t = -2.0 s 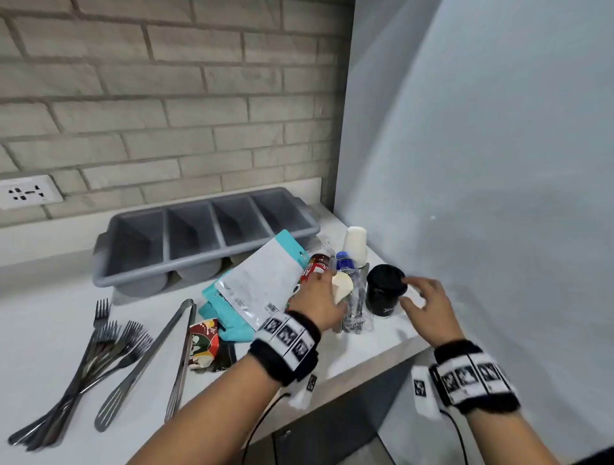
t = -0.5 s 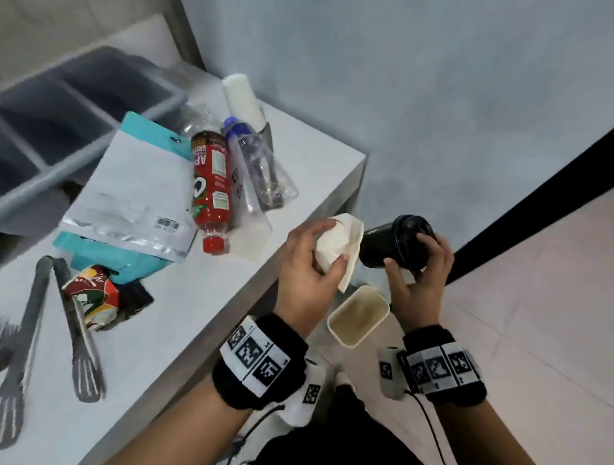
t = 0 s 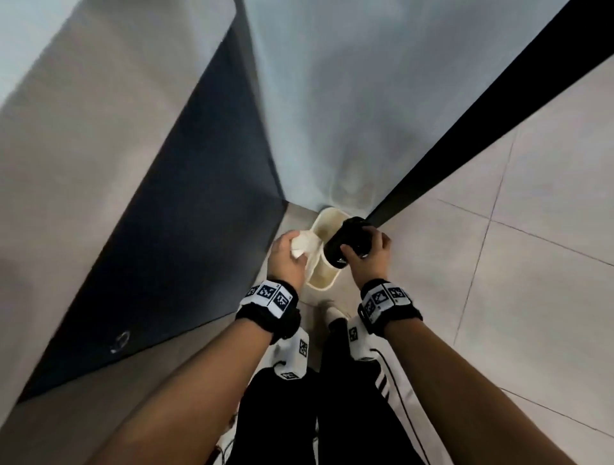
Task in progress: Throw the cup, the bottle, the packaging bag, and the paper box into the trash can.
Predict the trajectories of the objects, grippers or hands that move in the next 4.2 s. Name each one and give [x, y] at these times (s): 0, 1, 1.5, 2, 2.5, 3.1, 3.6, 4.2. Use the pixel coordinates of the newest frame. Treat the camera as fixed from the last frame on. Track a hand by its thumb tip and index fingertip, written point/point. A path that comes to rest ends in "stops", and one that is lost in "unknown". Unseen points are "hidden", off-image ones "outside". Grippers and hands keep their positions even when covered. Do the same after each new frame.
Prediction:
crumpled white paper cup: [306, 246] [318, 262] [318, 262] [318, 262] [318, 262] hidden hidden hidden
black lidded coffee cup: [347, 242] [328, 241] [328, 241] [328, 241] [328, 241] hidden hidden hidden
red-labelled drink bottle: outside outside outside outside hidden [313, 238] [321, 245] [316, 249]
clear water bottle with blue cap: outside outside outside outside hidden [354, 229] [340, 235] [331, 255]
left hand: [305, 257]/[300, 235] [338, 228]/[340, 212] unknown
right hand: [342, 249]/[360, 231] [357, 222]/[347, 210] unknown

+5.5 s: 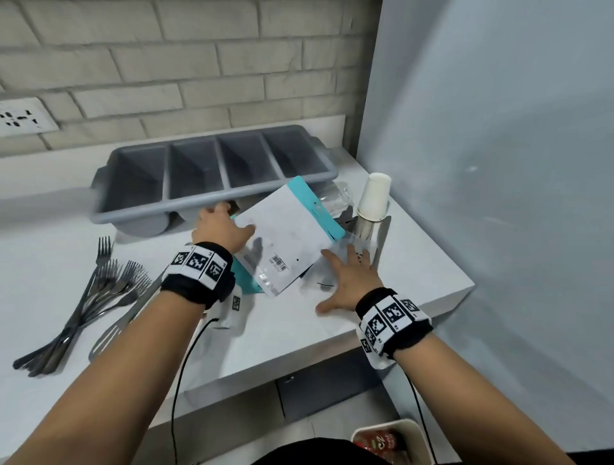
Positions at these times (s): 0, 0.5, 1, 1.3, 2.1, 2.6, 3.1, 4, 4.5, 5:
white and teal packaging bags: [286, 235] [264, 230] [259, 204] [285, 198] [447, 426] [403, 429] [402, 452] [396, 454] stops
clear plastic bag: [324, 273] [338, 267] [348, 252] [397, 261] [480, 453] [432, 457] hidden hidden hidden hidden
left hand: [255, 230]/[228, 214] [254, 237]/[231, 228] [252, 205]/[257, 191] [276, 202]/[280, 186] [402, 425]/[417, 407] [381, 428]/[388, 419] [382, 450]/[390, 440] [440, 404]/[442, 402] [353, 296]/[356, 287] [254, 230]/[238, 211]
right hand: [320, 309]/[326, 252] [330, 280]/[332, 272] [338, 257]/[332, 262] [401, 266]/[395, 262] outside [433, 462]/[432, 462] outside/[393, 458] [467, 433]/[460, 416] [431, 349]/[421, 331] [320, 252]/[316, 241]

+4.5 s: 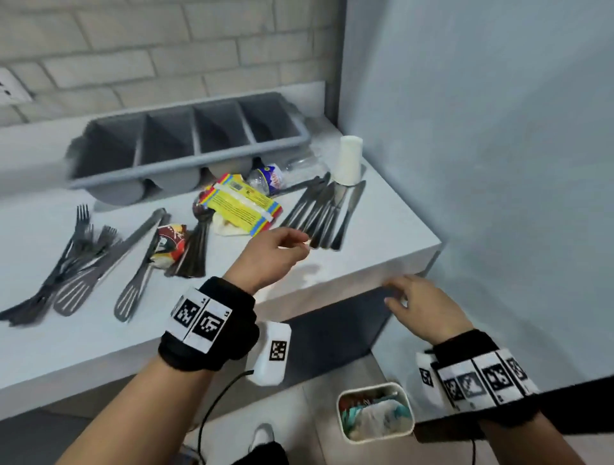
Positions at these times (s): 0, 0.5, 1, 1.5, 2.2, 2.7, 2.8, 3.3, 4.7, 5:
yellow packet with striped ends: [240, 203] [240, 203] [247, 208] [232, 228] [243, 200] [306, 184] [309, 186] [303, 194] [433, 423] [403, 415]
crumpled red patterned carton: [169, 245] [170, 245] [172, 245] [173, 245] [167, 202] [231, 186] [236, 189] [231, 185] [384, 389] [377, 390]
yellow-orange flattened box: hidden hidden hidden [179, 158] [179, 158] [179, 158] [179, 158] [209, 155] [401, 369] [392, 380]
left hand: [305, 246]/[310, 239] [220, 191]/[206, 175] [212, 191]/[211, 186] [178, 238]/[168, 214] [173, 193]/[166, 188] [238, 185]/[221, 187] [243, 187]/[222, 191] [239, 181]/[228, 179] [377, 381]/[386, 358] [372, 384]/[383, 370]
right hand: [386, 297]/[380, 283] [283, 210]/[282, 201] [239, 215]/[252, 199] [229, 230]/[242, 201] [240, 203]/[246, 186] [298, 188]/[308, 169] [301, 189]/[312, 172] [302, 196]/[307, 177] [439, 453]/[454, 438] [405, 433]/[420, 422]

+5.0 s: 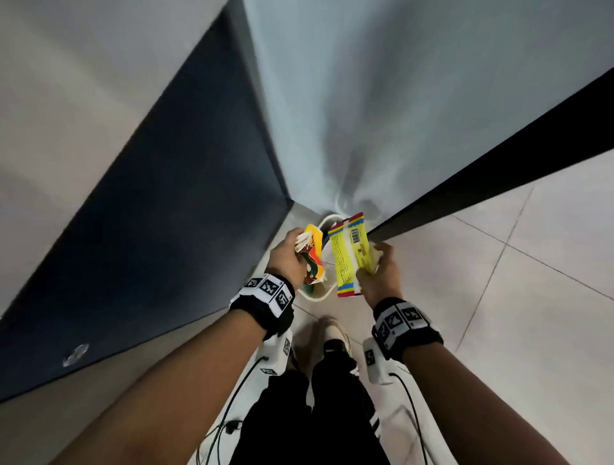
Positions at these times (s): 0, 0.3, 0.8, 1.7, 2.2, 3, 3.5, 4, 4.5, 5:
yellow packet with striped ends: [351, 255] [343, 243] stops
crumpled red patterned carton: [308, 259] [314, 242] [327, 243] [331, 252] [326, 262] [318, 280] stops
yellow-orange flattened box: [315, 240] [319, 230] [329, 231] [332, 244] [330, 255] stops
clear water bottle with blue and red label: outside outside outside outside outside outside outside outside hidden [276, 187]
white paper cup: outside outside outside outside outside outside outside outside hidden [354, 199]
left hand: [299, 256]/[303, 228] [307, 244]/[311, 223] [320, 244]/[322, 227] [324, 256]/[322, 253] [333, 253]/[331, 242] unknown
right hand: [362, 274]/[372, 249] [348, 260]/[356, 243] [342, 259]/[345, 250] [343, 267]/[352, 257] [352, 270]/[350, 261] unknown

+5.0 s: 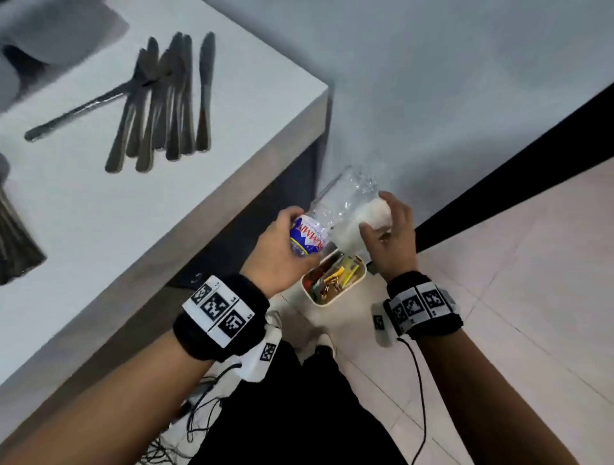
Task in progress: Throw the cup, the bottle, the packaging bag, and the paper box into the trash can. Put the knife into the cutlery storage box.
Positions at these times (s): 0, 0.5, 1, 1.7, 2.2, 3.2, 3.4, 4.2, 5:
clear water bottle with blue and red label: [329, 213] [324, 266] [333, 269] stops
white paper cup: [363, 223] [346, 283] [343, 280] stops
bunch of steel table knives: [132, 107] [132, 107] [132, 107] [132, 107] [132, 107] [142, 111] [142, 100] [136, 70] [149, 80]
bunch of steel table knives: [180, 96] [180, 96] [180, 96] [180, 96] [180, 96] [180, 96] [168, 79] [171, 63] [168, 51]
left hand: [321, 256]/[303, 214] [319, 284]/[311, 264] [329, 281]/[326, 265] [334, 262]/[331, 255] [352, 210]/[351, 205] [90, 116]/[91, 117] [106, 107]/[108, 115] [148, 129]/[126, 125] [135, 134]/[133, 129]
right hand: [363, 226]/[376, 198] [350, 279]/[356, 272] [343, 275]/[350, 271] [352, 274]/[352, 265] [356, 219]/[352, 210] [145, 129]/[198, 121] [157, 140]/[202, 108] [193, 112]/[205, 110] [198, 103]/[208, 98]

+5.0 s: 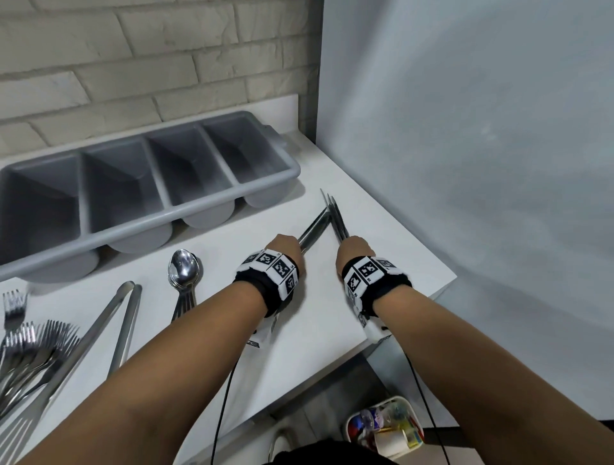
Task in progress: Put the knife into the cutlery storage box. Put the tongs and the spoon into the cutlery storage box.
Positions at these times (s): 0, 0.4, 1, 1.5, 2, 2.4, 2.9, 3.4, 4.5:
bunch of steel table knives: [313, 232] [311, 231] [307, 225] [291, 227] [139, 205] outside [6, 202] [10, 203] outside
bunch of steel table knives: [338, 221] [337, 224] [347, 217] [361, 201] [195, 193] [31, 195] [15, 197] [37, 202] [13, 240]
left hand: [294, 271]/[290, 264] [296, 271]/[292, 268] [291, 256]/[283, 253] [292, 242]/[297, 246] [158, 222]/[169, 217] [25, 223]/[32, 219] [36, 226]/[41, 226] [36, 224]/[47, 233] [117, 376]/[65, 343]
right hand: [345, 258]/[349, 253] [346, 259]/[349, 253] [360, 240]/[359, 239] [373, 235]/[369, 234] [209, 222]/[203, 219] [62, 220]/[36, 229] [52, 221]/[31, 221] [53, 228]/[68, 229] [149, 342]/[177, 297]

